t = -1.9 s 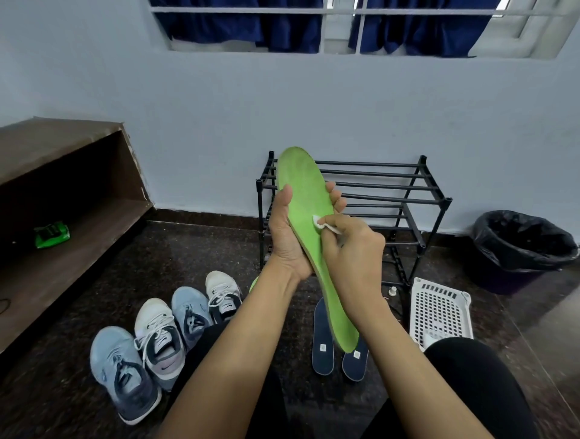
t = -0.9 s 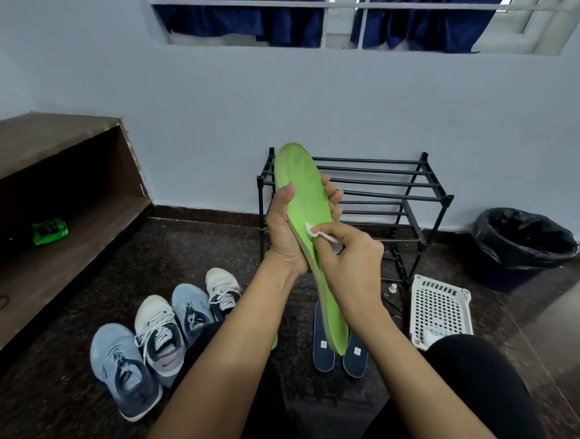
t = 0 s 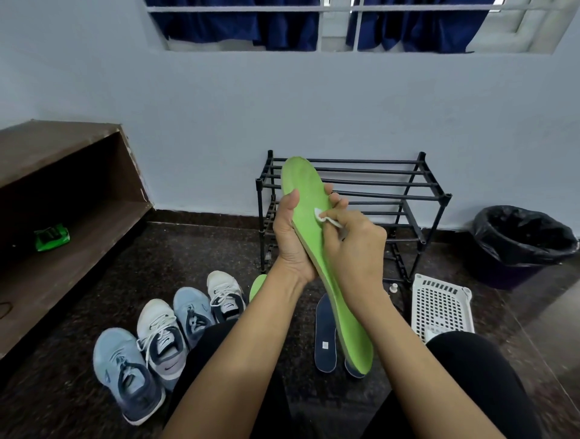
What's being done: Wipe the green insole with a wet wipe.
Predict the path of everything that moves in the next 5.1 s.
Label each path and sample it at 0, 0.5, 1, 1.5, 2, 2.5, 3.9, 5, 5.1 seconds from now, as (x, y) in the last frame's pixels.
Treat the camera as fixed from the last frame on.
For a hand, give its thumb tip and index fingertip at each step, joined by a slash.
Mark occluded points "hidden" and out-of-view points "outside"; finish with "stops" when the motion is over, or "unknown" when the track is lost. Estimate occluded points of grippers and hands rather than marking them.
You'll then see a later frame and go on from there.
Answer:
green insole: (318, 253) (316, 254) (308, 255) (318, 259) (315, 256) (310, 254) (300, 248) (309, 264) (309, 264)
white wet wipe: (324, 217) (317, 225) (307, 239) (320, 222) (311, 223) (307, 230) (325, 236) (299, 235) (299, 232)
left hand: (316, 191)/(340, 190) (312, 191)/(341, 187) (300, 187)/(331, 181) (312, 196)/(342, 188) (312, 190)/(341, 187) (303, 182)/(338, 183) (281, 179)/(316, 173) (302, 186)/(339, 183) (301, 185)/(339, 182)
right hand: (329, 220)/(321, 215) (323, 227)/(314, 222) (311, 241)/(303, 237) (324, 227)/(319, 221) (321, 226)/(311, 220) (314, 231)/(304, 226) (327, 235)/(314, 229) (305, 234)/(316, 226) (306, 232)/(316, 231)

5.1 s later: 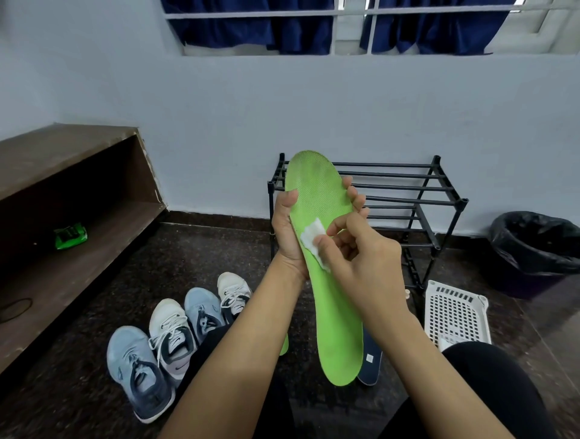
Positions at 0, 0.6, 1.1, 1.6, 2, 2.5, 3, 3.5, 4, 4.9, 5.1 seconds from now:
green insole: (322, 268) (321, 265) (321, 269) (323, 273) (327, 271) (324, 269) (321, 271) (324, 261) (319, 264) (334, 261) (325, 266)
white wet wipe: (313, 236) (309, 234) (312, 247) (308, 244) (313, 220) (313, 242) (308, 242) (321, 221) (306, 235) (332, 227) (320, 241)
left hand: (315, 189)/(353, 186) (314, 185)/(354, 184) (316, 187)/(355, 185) (320, 192)/(356, 189) (330, 192)/(364, 194) (320, 186)/(348, 184) (318, 194)/(343, 185) (323, 191)/(346, 189) (316, 190)/(341, 186) (338, 199)/(348, 196) (314, 192)/(333, 193)
right hand: (319, 236)/(330, 235) (316, 237)/(313, 232) (320, 247)/(313, 245) (317, 243)/(310, 239) (324, 222)/(315, 215) (322, 244)/(312, 238) (318, 244)/(307, 241) (332, 224)/(325, 219) (317, 236)/(307, 231) (339, 229)/(331, 222) (331, 243)/(321, 237)

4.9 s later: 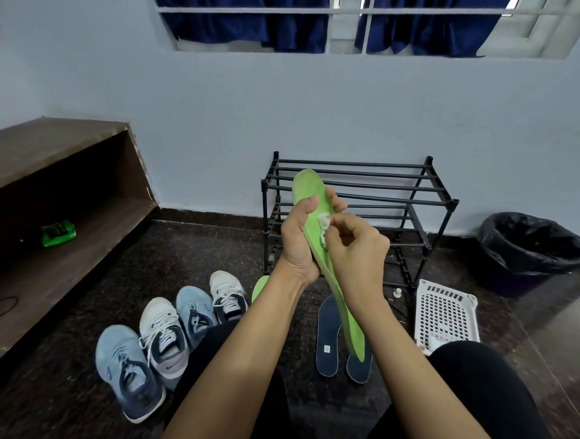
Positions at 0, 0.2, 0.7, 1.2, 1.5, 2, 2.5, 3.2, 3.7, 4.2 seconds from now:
green insole: (325, 261) (317, 265) (325, 263) (318, 265) (321, 259) (321, 264) (316, 270) (327, 272) (325, 274) (334, 266)
white wet wipe: (324, 226) (313, 240) (322, 224) (304, 233) (324, 228) (310, 224) (300, 244) (311, 243) (307, 236) (331, 223)
left hand: (330, 198)/(340, 195) (306, 191)/(325, 192) (324, 196)/(342, 194) (316, 192)/(338, 188) (313, 192)/(334, 190) (320, 191)/(339, 190) (298, 186)/(324, 187) (319, 192)/(342, 192) (318, 201)/(336, 195) (330, 205)/(350, 195)
right hand: (332, 228)/(323, 222) (323, 242)/(313, 236) (331, 226)/(324, 220) (313, 237)/(303, 230) (336, 231)/(327, 223) (320, 227)/(312, 219) (308, 247)/(299, 244) (316, 246)/(309, 242) (318, 240)/(308, 236) (339, 224)/(332, 216)

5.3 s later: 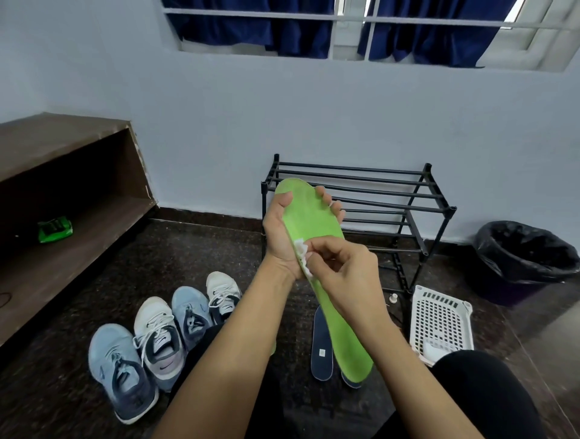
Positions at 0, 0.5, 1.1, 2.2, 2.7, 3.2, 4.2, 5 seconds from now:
green insole: (318, 281) (320, 277) (326, 277) (327, 291) (328, 298) (333, 300) (334, 307) (331, 310)
white wet wipe: (302, 253) (305, 234) (316, 229) (313, 241) (310, 245) (321, 229) (313, 231) (315, 254)
left hand: (308, 194)/(331, 195) (308, 193)/(330, 199) (311, 197)/(328, 202) (284, 185)/(319, 200) (284, 189)/(314, 205) (303, 198)/(332, 214) (294, 201)/(327, 211) (300, 196)/(334, 206)
right hand: (310, 255)/(300, 252) (316, 239)/(306, 231) (324, 232)/(316, 224) (323, 243)/(313, 239) (319, 252)/(311, 248) (330, 230)/(323, 221) (324, 233)/(316, 228) (319, 254)/(314, 248)

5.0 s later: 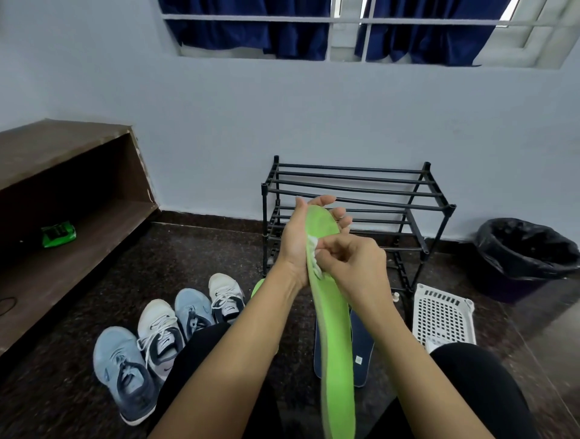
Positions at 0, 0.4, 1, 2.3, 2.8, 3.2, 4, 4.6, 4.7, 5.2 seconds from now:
green insole: (332, 308) (334, 307) (329, 298) (326, 305) (337, 315) (338, 310) (340, 312) (336, 314) (342, 316) (333, 307)
white wet wipe: (314, 253) (321, 239) (313, 247) (301, 253) (306, 227) (310, 244) (311, 247) (322, 217) (326, 213) (304, 243)
left hand: (299, 196)/(333, 206) (316, 202)/(340, 211) (308, 198)/(324, 205) (305, 198)/(313, 208) (312, 206)/(324, 215) (314, 203)/(325, 213) (298, 204)/(325, 208) (310, 203)/(345, 205) (312, 203)/(347, 204) (285, 198)/(320, 202)
right hand: (319, 253)/(313, 247) (331, 237)/(322, 229) (321, 246)/(310, 242) (307, 253)/(299, 249) (317, 230)/(307, 221) (317, 246)/(307, 239) (314, 247)/(307, 241) (329, 221)/(322, 215) (331, 217)/(326, 211) (308, 244)/(303, 238)

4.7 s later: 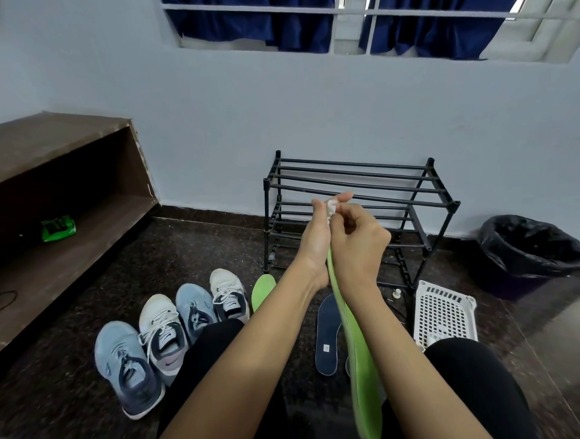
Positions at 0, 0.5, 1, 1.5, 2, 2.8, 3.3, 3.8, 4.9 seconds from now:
green insole: (347, 312) (339, 303) (342, 310) (346, 311) (335, 300) (338, 311) (325, 286) (302, 289) (297, 320)
white wet wipe: (332, 208) (310, 239) (316, 238) (316, 216) (309, 257) (314, 213) (321, 246) (311, 256) (308, 299)
left hand: (317, 198)/(353, 199) (290, 193)/(326, 197) (304, 189)/(328, 212) (305, 200)/(331, 210) (285, 182)/(314, 200) (304, 204)/(336, 210) (271, 199)/(302, 201) (251, 193)/(277, 199) (255, 281)/(262, 279)
right hand: (337, 212)/(332, 206) (313, 240)/(308, 234) (325, 240)/(315, 233) (323, 223)/(314, 215) (310, 254)/(305, 251) (318, 217)/(313, 217) (334, 244)/(321, 240) (319, 259)/(310, 247) (314, 301)/(311, 298)

